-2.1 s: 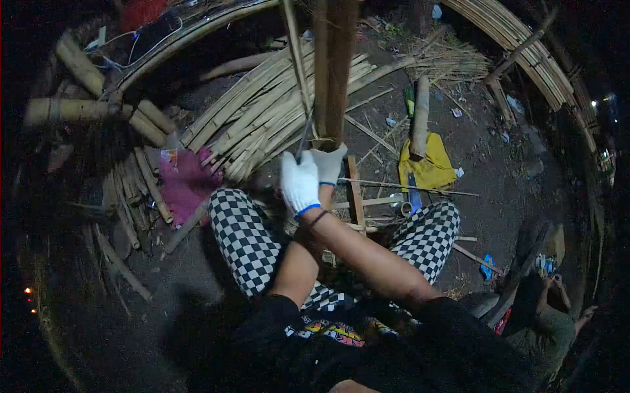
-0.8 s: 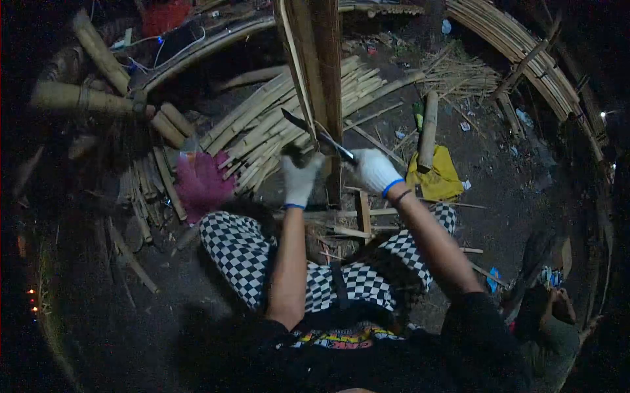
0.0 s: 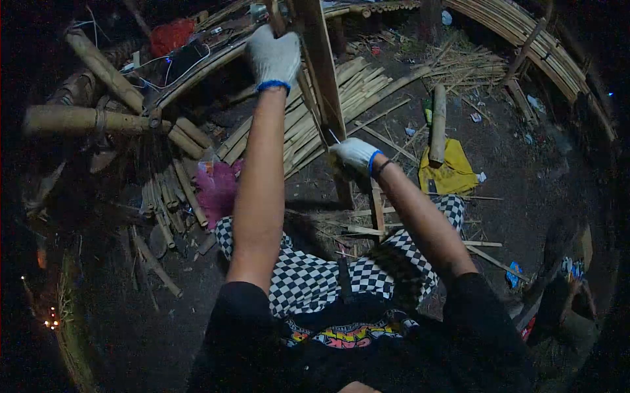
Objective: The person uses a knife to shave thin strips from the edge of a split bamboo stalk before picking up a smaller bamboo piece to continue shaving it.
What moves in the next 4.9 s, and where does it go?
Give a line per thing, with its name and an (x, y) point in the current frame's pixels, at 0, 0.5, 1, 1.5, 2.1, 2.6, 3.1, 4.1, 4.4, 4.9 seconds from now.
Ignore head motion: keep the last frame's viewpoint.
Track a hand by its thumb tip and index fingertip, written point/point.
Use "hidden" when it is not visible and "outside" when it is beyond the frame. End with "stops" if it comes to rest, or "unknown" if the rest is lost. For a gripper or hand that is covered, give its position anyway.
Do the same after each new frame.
long dark-bladed knife: (332, 136) (352, 114) (356, 99) (347, 79) (328, 135) (317, 144) (323, 144) (343, 114) (351, 102) (339, 135)
long split bamboo stalk: (323, 93) (363, 102) (355, 96) (349, 102) (334, 115) (321, 119) (306, 112) (344, 108) (356, 108) (354, 104)
left hand: (294, 33)/(284, 39) (349, 7)/(335, 14) (340, 3)/(323, 13) (331, 7)/(321, 19) (307, 19)/(306, 39) (289, 27)/(280, 37) (271, 35)/(272, 48) unknown
right hand: (332, 151)/(338, 155) (364, 134)/(376, 136) (355, 110)/(373, 118) (353, 88)/(362, 90) (342, 153)/(356, 166) (304, 156)/(309, 165) (321, 159)/(338, 166) unknown

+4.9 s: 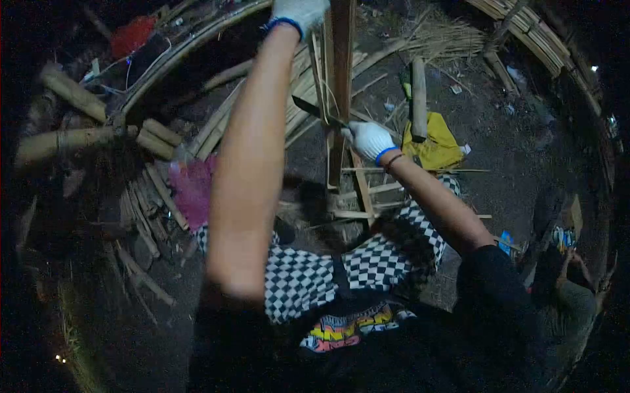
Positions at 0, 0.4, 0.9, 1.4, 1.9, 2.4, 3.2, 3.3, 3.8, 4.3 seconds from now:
long dark-bladed knife: (321, 114) (311, 134) (293, 136) (301, 123) (312, 125) (328, 129) (320, 122) (318, 111) (299, 136) (322, 130)
long split bamboo stalk: (338, 79) (308, 90) (303, 91) (300, 92) (309, 91) (329, 98) (319, 76) (312, 64) (276, 83) (327, 79)
left hand: outside/(313, 2) (269, 2)/(271, 13) (262, 10)/(261, 23) (262, 9)/(260, 20) (273, 3)/(265, 12) outside/(315, 21) (304, 125)/(302, 122) (302, 115)/(297, 113) (279, 140)/(274, 137) (306, 132)/(295, 128)
right hand: (344, 136)/(352, 136) (305, 142)/(309, 153) (282, 139)/(284, 148) (316, 136)/(331, 139) (320, 140)/(335, 145) (362, 137)/(372, 126) (342, 137)/(351, 138) (343, 125)/(350, 126) (322, 141)/(327, 139) (339, 140)/(348, 142)

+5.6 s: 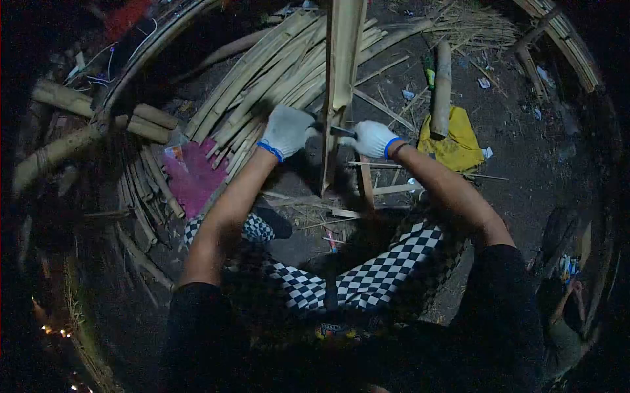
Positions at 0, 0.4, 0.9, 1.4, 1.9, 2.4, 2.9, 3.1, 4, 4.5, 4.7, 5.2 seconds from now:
long dark-bladed knife: (327, 129) (312, 115) (308, 116) (298, 117) (319, 116) (312, 99) (301, 130) (288, 152) (300, 134) (313, 139) (300, 137) (290, 112)
long split bamboo stalk: (341, 74) (315, 73) (309, 80) (310, 86) (333, 81) (327, 80) (309, 84) (302, 89) (307, 84) (327, 83) (306, 82) (306, 90)
left hand: (315, 132)/(303, 128) (301, 119)/(291, 116) (296, 119)/(290, 110) (284, 32)/(261, 30) (316, 25)/(301, 27) (311, 21)/(298, 31) (283, 24)/(272, 38) (268, 27)/(261, 39) (279, 31)/(274, 38) (311, 40)/(301, 40) (282, 38)/(277, 43) (282, 39)/(279, 47)
right hand: (340, 142)/(361, 144) (327, 123)/(345, 121) (322, 126)/(337, 122) (314, 131)/(330, 133) (327, 130)/(341, 135) (321, 118)/(327, 121) (315, 153)/(323, 162) (298, 160)/(307, 169) (336, 139)/(340, 139) (350, 142)/(352, 137) (329, 147)/(340, 147) (308, 123)/(321, 129)

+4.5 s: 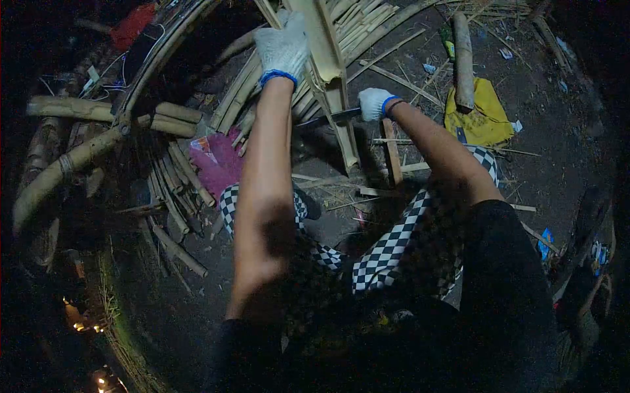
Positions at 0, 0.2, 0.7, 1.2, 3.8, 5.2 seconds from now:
long dark-bladed knife: (330, 118) (316, 117) (299, 92) (310, 120) (321, 139) (327, 151)
long split bamboo stalk: (327, 59) (308, 61) (309, 69) (300, 70) (297, 79) (295, 88)
left hand: (301, 20)/(293, 22) (275, 23)/(273, 29) (275, 25)/(275, 33) (262, 27)/(261, 34) (252, 39)/(250, 37) (243, 41)/(240, 42)
right hand: (368, 117)/(370, 112) (345, 124)/(358, 123) (317, 101)/(332, 106) (343, 129)/(348, 127) (351, 154)/(361, 154) (349, 161)/(359, 159)

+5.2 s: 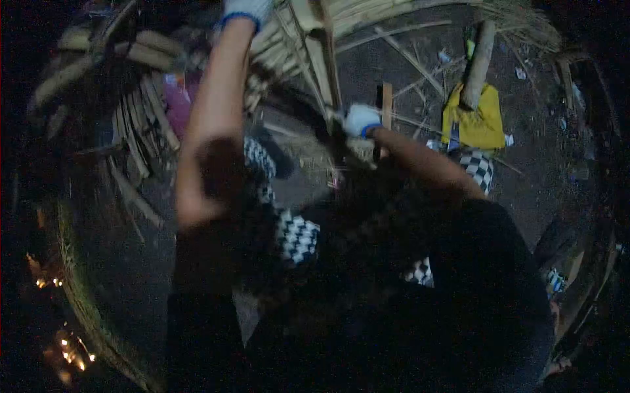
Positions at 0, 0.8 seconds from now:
right hand: (341, 125)/(352, 125) (331, 115)/(345, 115)

